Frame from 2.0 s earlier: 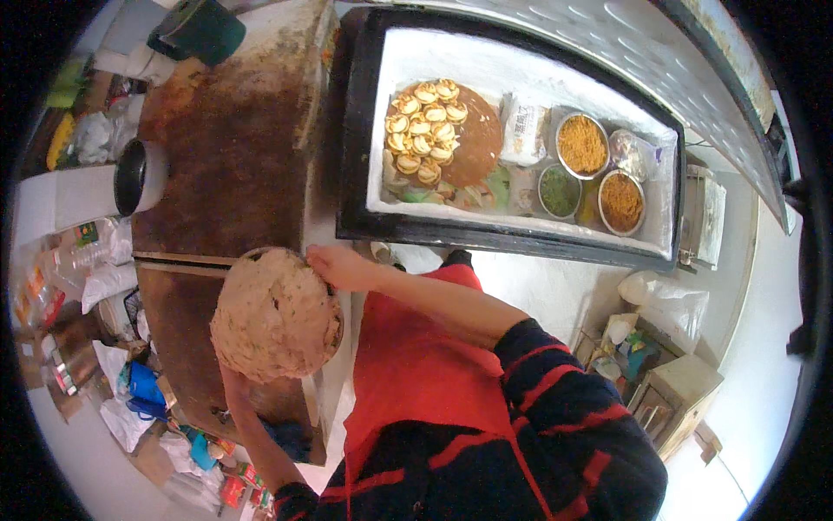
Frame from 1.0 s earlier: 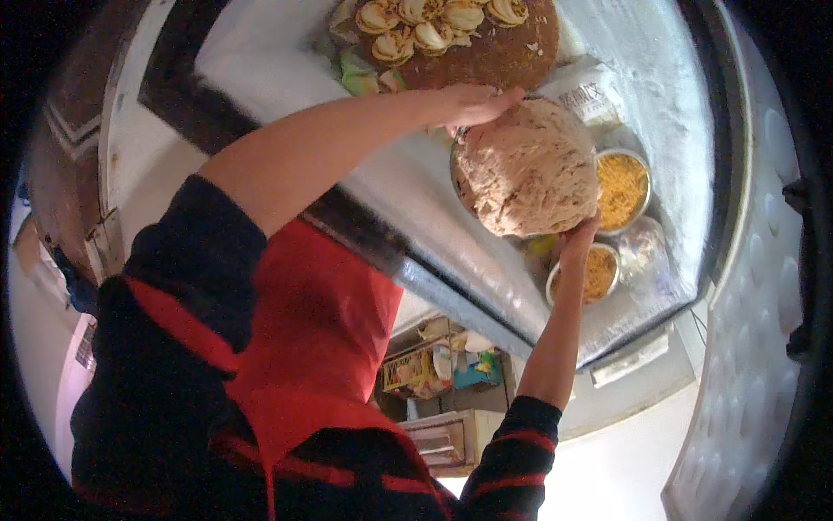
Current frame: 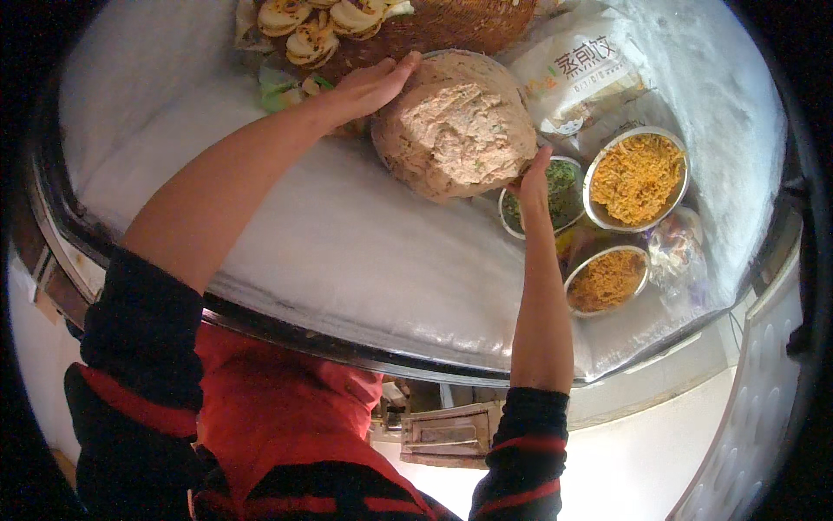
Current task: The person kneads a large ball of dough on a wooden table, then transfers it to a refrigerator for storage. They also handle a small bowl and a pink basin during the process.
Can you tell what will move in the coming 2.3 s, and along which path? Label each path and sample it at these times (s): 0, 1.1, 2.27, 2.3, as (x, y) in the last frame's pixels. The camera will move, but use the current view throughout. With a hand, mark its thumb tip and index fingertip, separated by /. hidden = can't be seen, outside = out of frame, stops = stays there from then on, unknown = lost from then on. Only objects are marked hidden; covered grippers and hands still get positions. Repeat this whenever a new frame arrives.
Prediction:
metal bowl heaped with dough: (453, 126) (425, 139) stops
left hand: (412, 59)/(400, 60) (217, 231)/(234, 157) (228, 240)/(234, 231) (231, 243)/(237, 234)
right hand: (547, 145)/(514, 150) (596, 267)/(541, 219) unknown

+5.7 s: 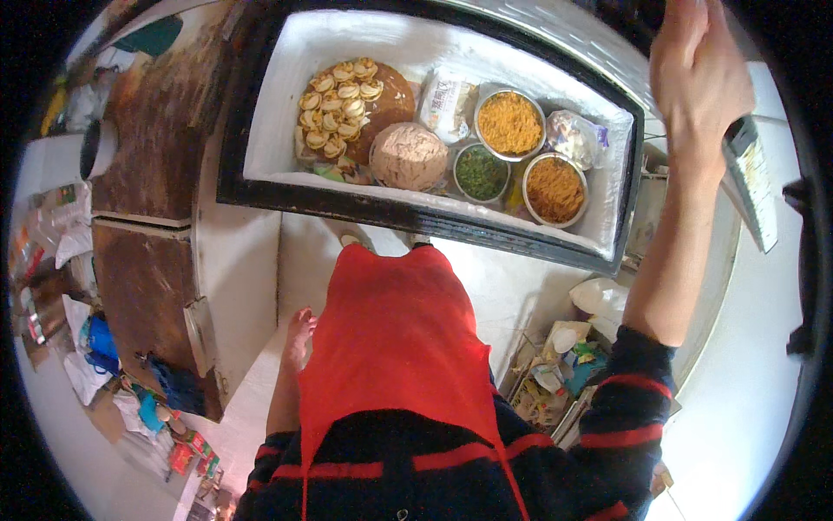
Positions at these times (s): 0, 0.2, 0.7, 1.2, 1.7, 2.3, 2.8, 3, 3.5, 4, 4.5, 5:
white chest freezer lid: (638, 46) (459, 43) (393, 116) (432, 122) stops
left hand: (309, 311)/(310, 308) (317, 316)/(318, 308) (329, 294)/(333, 290) (393, 326)/(392, 326) (467, 353)/(466, 349) (513, 385)/(512, 381) (510, 421)/(508, 418) (502, 439)/(501, 436) (441, 489)/(439, 486) (359, 517)/(354, 517) outside outside/(314, 519)

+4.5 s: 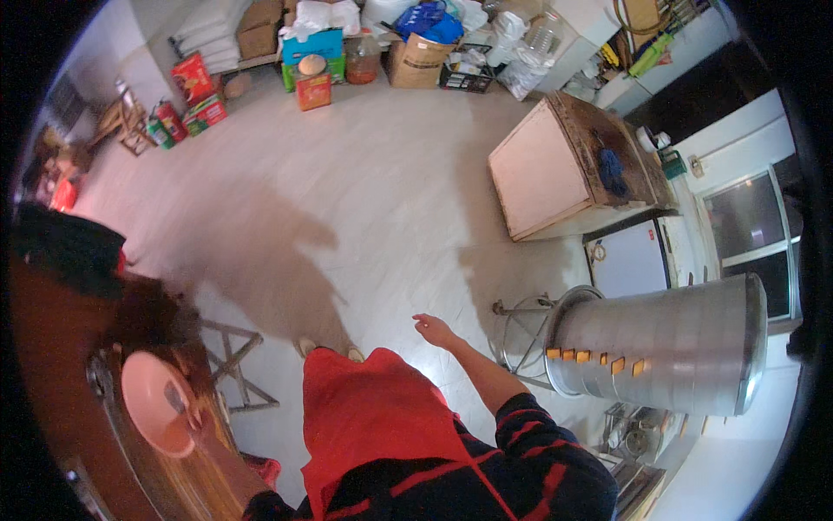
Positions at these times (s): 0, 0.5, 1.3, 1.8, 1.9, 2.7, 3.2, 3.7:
pink plastic basin: (160, 404) (156, 330) (472, 77) (609, 121) (625, 134) (631, 151) stops
left hand: (183, 417)/(187, 410) (182, 335)/(187, 333) (411, 93)/(411, 98) (466, 71)/(465, 73) (460, 70)/(459, 73) (489, 69)/(486, 70) (525, 71)/(520, 73) (601, 103)/(599, 103)
right hand: (416, 327)/(414, 322) (405, 305)/(407, 303) (472, 126)/(467, 132) (597, 152)/(593, 152) (613, 159)/(610, 160) (581, 98)/(575, 96) (605, 88)/(600, 88) (632, 124)/(629, 126)

